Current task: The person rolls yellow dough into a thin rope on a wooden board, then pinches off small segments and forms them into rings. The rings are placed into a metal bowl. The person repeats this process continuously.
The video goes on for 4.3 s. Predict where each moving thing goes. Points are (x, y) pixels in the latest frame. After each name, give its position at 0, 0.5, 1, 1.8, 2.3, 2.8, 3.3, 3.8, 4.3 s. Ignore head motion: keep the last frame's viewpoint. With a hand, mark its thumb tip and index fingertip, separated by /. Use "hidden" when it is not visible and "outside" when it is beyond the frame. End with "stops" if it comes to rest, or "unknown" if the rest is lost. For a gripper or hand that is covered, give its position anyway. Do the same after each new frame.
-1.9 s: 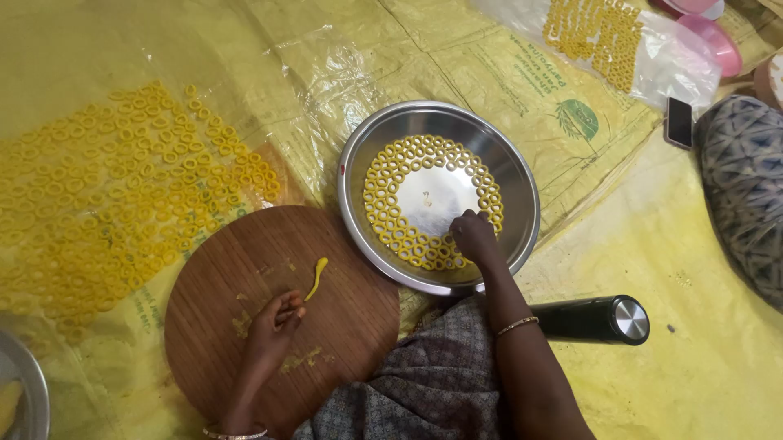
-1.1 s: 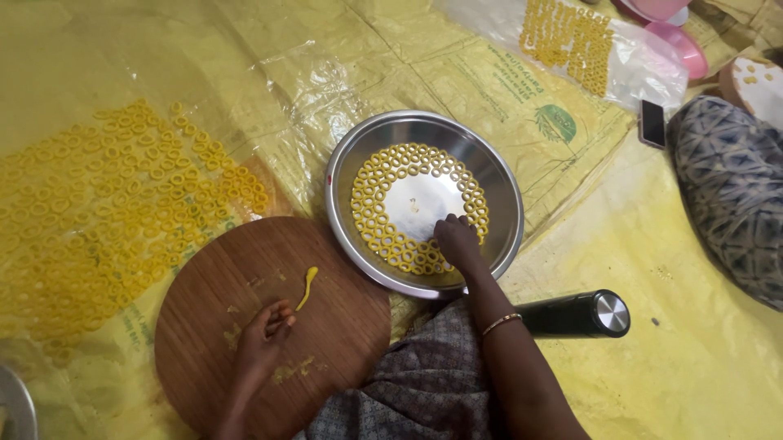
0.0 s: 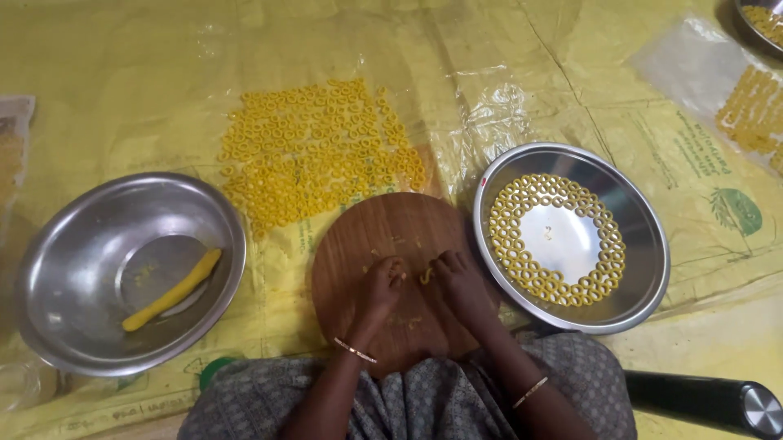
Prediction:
thin yellow dough rope: (427, 276) (382, 284) (372, 269) (376, 272) (375, 269) (376, 267) (380, 262) (382, 263) (385, 267)
left hand: (403, 273)/(398, 258) (332, 261)/(329, 249) (339, 249)/(335, 237) (340, 253)/(337, 240) (342, 253)/(339, 241) (342, 254)/(338, 240) (345, 253)/(341, 241) (347, 254)/(332, 231) (348, 254)/(327, 228)
right hand: (442, 281)/(431, 264) (390, 293)/(388, 275) (371, 280)/(371, 248) (383, 293)/(383, 261) (379, 283)/(382, 250) (383, 276)/(384, 244) (390, 270)/(393, 241) (392, 273)/(397, 242) (400, 276)/(405, 247)

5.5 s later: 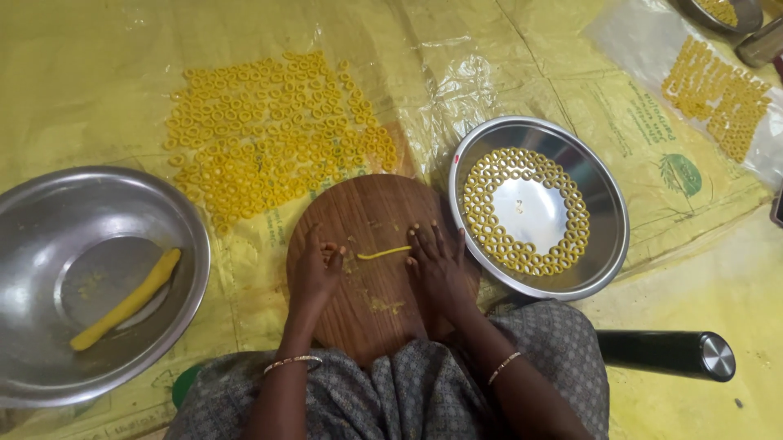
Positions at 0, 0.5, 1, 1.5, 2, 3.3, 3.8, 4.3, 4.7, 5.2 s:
thin yellow dough rope: (385, 253) (387, 257) (399, 267) (392, 250) (396, 251) (412, 263) (419, 263) stops
left hand: (345, 249)/(318, 223) (345, 250)/(318, 223) (346, 249)/(317, 222) (347, 251)/(319, 224) (347, 255)/(320, 225) (347, 253)/(319, 226) (348, 254)/(320, 227) (338, 267)/(316, 237) (365, 277)/(359, 262) (382, 272)/(381, 268)
right hand: (411, 260)/(412, 228) (413, 262)/(415, 231) (438, 274)/(433, 243) (417, 263)/(425, 231) (424, 256)/(429, 227) (446, 278)/(453, 249) (455, 282)/(461, 254) (456, 272)/(462, 252) (458, 267)/(461, 252) (473, 261)/(466, 238)

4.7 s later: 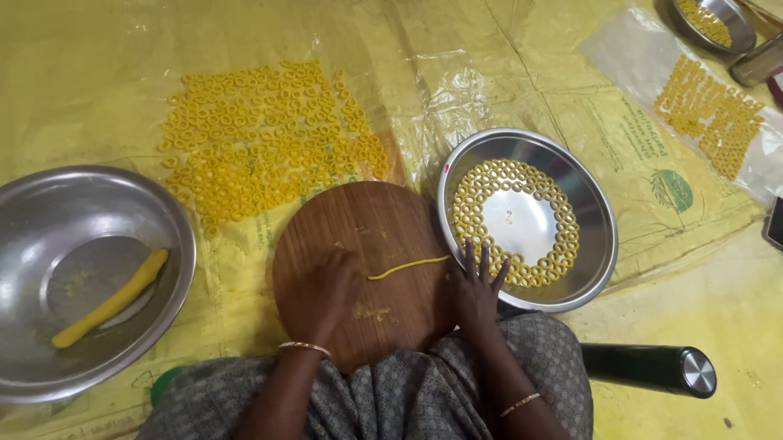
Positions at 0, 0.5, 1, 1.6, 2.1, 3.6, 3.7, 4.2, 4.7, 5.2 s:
thin yellow dough rope: (410, 264) (412, 269) (386, 268) (386, 261) (381, 259) (390, 264) (390, 265) (391, 267) (407, 259) (407, 258)
left hand: (352, 284)/(348, 269) (370, 280)/(370, 276) (343, 277)/(343, 268) (338, 284)/(341, 276) (368, 269)/(364, 270) (372, 274)/(371, 274) (370, 274)/(371, 274) (373, 277)/(372, 277) (374, 280)/(368, 279) (361, 270)/(360, 266)
right hand: (449, 278)/(453, 263) (464, 273)/(457, 249) (429, 260)/(427, 252) (437, 263)/(432, 250) (383, 294)/(382, 285) (387, 282)/(381, 277) (387, 282)/(381, 276) (392, 278)/(389, 273) (383, 286)/(376, 271) (383, 288)/(378, 277)

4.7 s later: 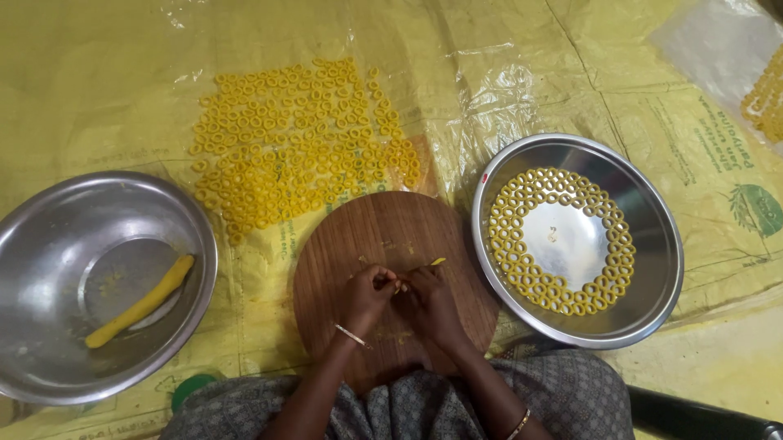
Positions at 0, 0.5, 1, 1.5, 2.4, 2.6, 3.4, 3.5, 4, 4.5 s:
thin yellow dough rope: (434, 263) (433, 263) (432, 264) (432, 260) (432, 260) (432, 260) (429, 266) (428, 267) (393, 286) (378, 284)
small yellow dough ring: hidden (383, 280) (384, 279) (394, 280) (396, 280) (396, 281) (358, 275) (355, 278) (348, 278) hidden
left hand: (397, 284)/(392, 281) (384, 271)/(384, 266) (385, 268)/(383, 268) (392, 271)/(391, 270) (392, 273)/(391, 264) (392, 269)/(392, 265) (355, 267)/(354, 264) (351, 275)/(349, 272) (338, 281)/(337, 278) (371, 269)/(384, 275)
right hand: (405, 293)/(398, 277) (405, 294)/(400, 283) (405, 288)/(396, 277) (405, 276)/(401, 272) (409, 273)/(402, 267) (406, 277)/(400, 274) (394, 306)/(391, 291) (389, 309)/(384, 292) (407, 271)/(403, 263) (396, 296)/(388, 288)

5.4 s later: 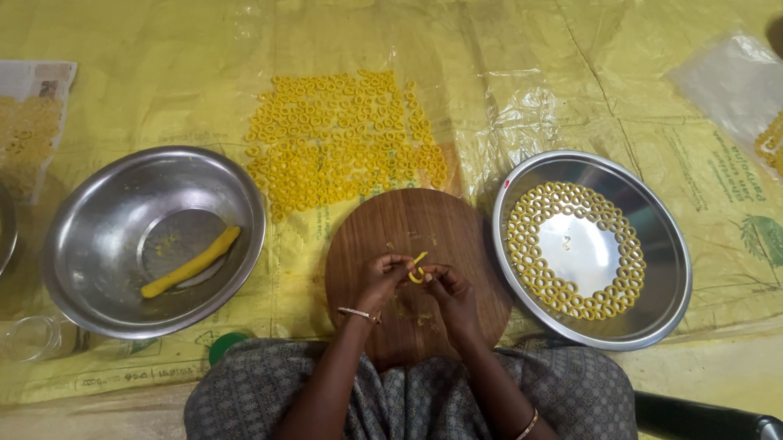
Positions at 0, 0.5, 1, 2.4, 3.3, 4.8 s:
thin yellow dough rope: (416, 268) (420, 272) (435, 273) hidden hidden hidden
small yellow dough ring: hidden hidden (420, 280) (405, 268) (413, 274) (416, 264)
right hand: (427, 277)/(424, 271) (426, 279)/(422, 270) (434, 276)/(429, 259) (440, 279)/(440, 268) (421, 271)/(417, 266) (420, 271)/(419, 270)

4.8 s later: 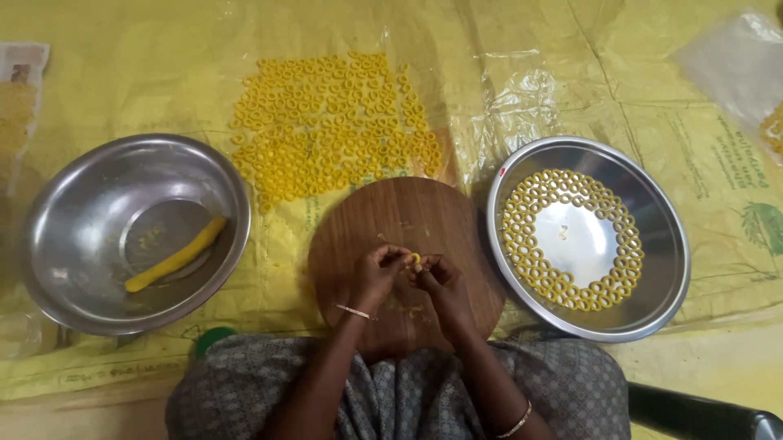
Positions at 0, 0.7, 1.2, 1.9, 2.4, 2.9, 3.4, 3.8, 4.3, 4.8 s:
small yellow dough ring: (415, 259) (385, 250) (373, 245) (391, 280) (381, 275) (403, 278) (419, 278) stops
left hand: (409, 258)/(407, 256) (383, 246)/(380, 241) (365, 244)/(366, 240) (385, 278)/(382, 271) (378, 277)/(374, 267) (403, 277)/(397, 264) (410, 276)/(411, 263) stops
right hand: (419, 266)/(417, 266) (466, 258)/(464, 252) (432, 281)/(432, 270) (409, 281)/(398, 281) (440, 277)/(423, 279) (440, 286)/(427, 284) (429, 278)/(419, 279) (436, 272)/(418, 274) (430, 276)/(419, 275) (426, 279)/(420, 275)

